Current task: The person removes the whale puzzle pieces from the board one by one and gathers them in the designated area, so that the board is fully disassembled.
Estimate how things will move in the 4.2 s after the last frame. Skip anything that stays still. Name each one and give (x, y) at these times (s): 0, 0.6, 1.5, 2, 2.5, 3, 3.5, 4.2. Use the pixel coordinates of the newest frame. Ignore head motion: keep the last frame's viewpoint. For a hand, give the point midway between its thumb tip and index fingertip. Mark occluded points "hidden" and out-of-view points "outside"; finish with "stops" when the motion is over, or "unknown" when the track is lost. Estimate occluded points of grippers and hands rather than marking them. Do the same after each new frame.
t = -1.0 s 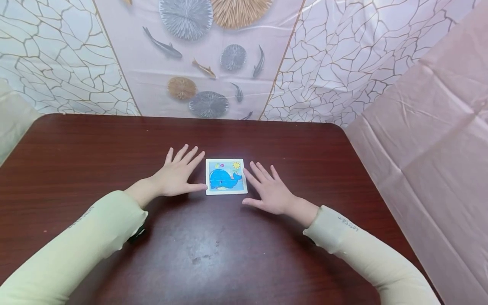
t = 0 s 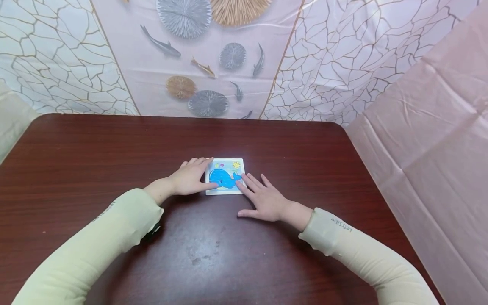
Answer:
pale blue corner puzzle piece: (214, 166) (214, 166) (214, 166) (215, 166) (213, 166) (212, 165) (204, 159) (172, 149)
left hand: (220, 171) (222, 168) (218, 159) (217, 157) (218, 161) (217, 162) (208, 156) (177, 144)

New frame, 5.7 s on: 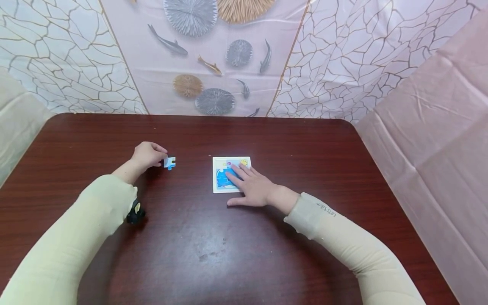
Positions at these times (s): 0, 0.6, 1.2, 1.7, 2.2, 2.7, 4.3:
puzzle piece with pink spout: (231, 164) (231, 164) (231, 164) (232, 164) (232, 163) (232, 163) (208, 149)
left hand: (174, 155) (212, 150) (228, 158) (232, 160) (234, 160) (233, 160) (208, 147)

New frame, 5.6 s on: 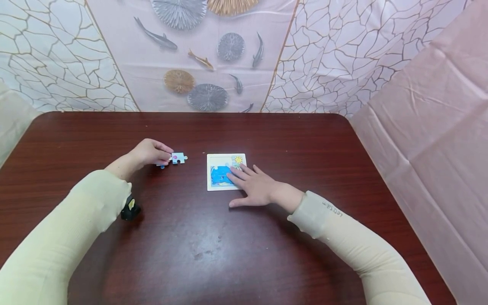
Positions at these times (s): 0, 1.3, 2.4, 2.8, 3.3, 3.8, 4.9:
puzzle piece with yellow sun: (239, 160) (239, 160) (239, 160) (238, 161) (239, 160) (232, 156) (205, 151)
left hand: (178, 156) (212, 147) (237, 155) (238, 156) (240, 155) (233, 151) (206, 148)

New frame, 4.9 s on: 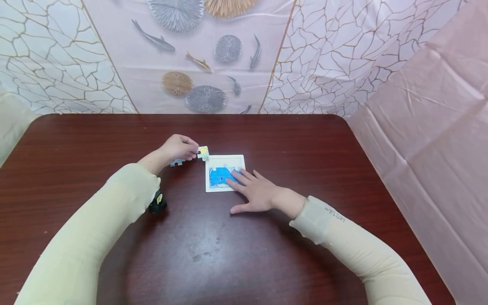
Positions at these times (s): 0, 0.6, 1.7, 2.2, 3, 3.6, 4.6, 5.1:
puzzle piece with yellow sun: (203, 152) (197, 155) (193, 158) hidden hidden hidden hidden hidden
left hand: (204, 149) (197, 151) (201, 150) (213, 158) (220, 163) stops

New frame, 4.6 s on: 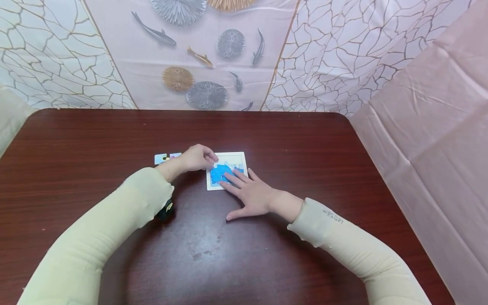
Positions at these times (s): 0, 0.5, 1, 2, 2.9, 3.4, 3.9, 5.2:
blue whale head puzzle piece: (216, 170) (215, 169) (211, 161) (183, 159) (161, 171) stops
left hand: (221, 164) (222, 163) (215, 154) (188, 151) (165, 163) (163, 165) (166, 166) (211, 159)

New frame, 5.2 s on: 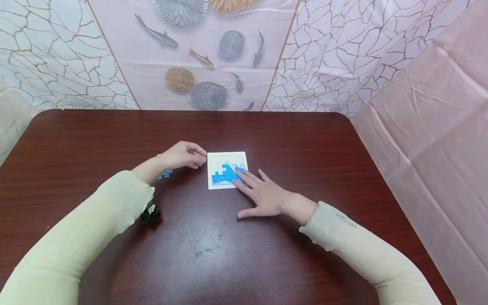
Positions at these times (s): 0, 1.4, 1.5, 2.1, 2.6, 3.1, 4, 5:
blue whale back puzzle piece: (228, 169) (229, 169) (229, 168) (228, 167) (218, 161) (203, 156) (181, 163) (176, 170)
left hand: (212, 159) (231, 163) (231, 163) (232, 159) (221, 153) (206, 150) (186, 157) (181, 162)

